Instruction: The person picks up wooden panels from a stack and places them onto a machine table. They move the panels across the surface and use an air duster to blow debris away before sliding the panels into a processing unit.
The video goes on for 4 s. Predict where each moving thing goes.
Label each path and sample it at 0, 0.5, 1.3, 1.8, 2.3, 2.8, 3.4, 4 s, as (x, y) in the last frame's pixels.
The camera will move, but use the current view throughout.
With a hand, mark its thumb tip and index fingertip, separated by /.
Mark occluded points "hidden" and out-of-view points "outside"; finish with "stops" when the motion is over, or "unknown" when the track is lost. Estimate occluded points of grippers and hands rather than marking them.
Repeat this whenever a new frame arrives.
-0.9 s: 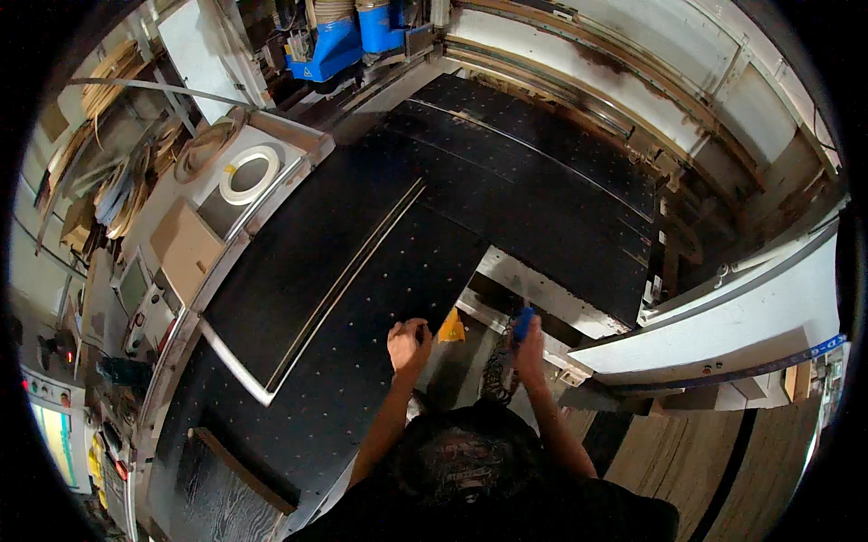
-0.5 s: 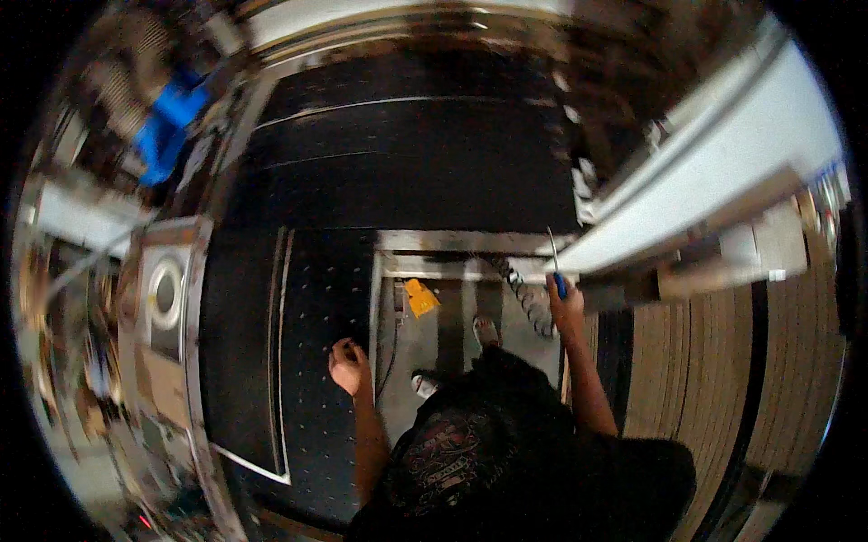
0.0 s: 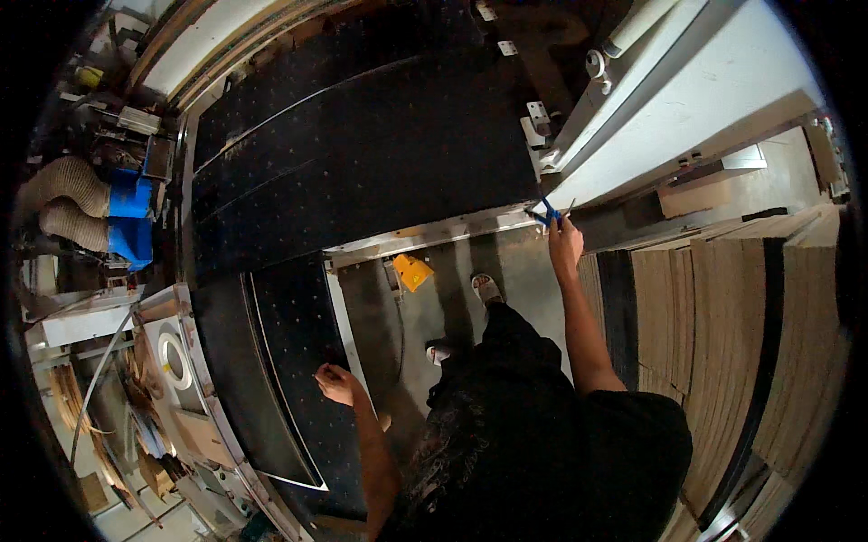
black wooden panel: (248, 382) (248, 382) (262, 385) (260, 384) (284, 406) (315, 406) (338, 494) outside
left hand: (328, 365)/(325, 365) (349, 366)/(339, 363) (326, 469)/(321, 474) (324, 468)/(324, 476) (346, 482)/(355, 492) (351, 487)/(364, 492) outside outside
right hand: (550, 219)/(556, 220) (532, 211)/(535, 207) (341, 298)/(353, 305) (254, 278)/(247, 257) (311, 266)/(304, 253) (342, 249)/(354, 224) (295, 393)/(314, 375) (360, 506)/(345, 497)

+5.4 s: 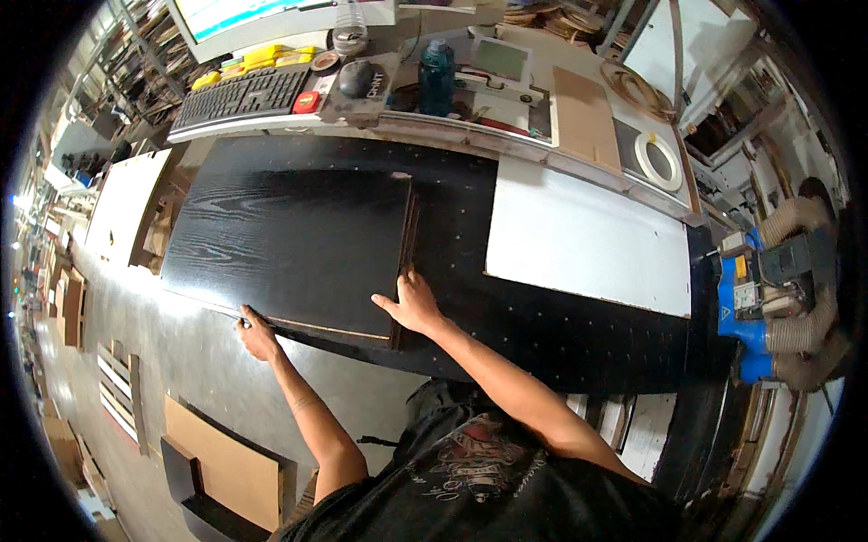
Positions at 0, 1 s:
left hand: (243, 303)/(241, 319) (498, 233)/(495, 225)
right hand: (375, 297)/(400, 269) (576, 520)/(569, 496)

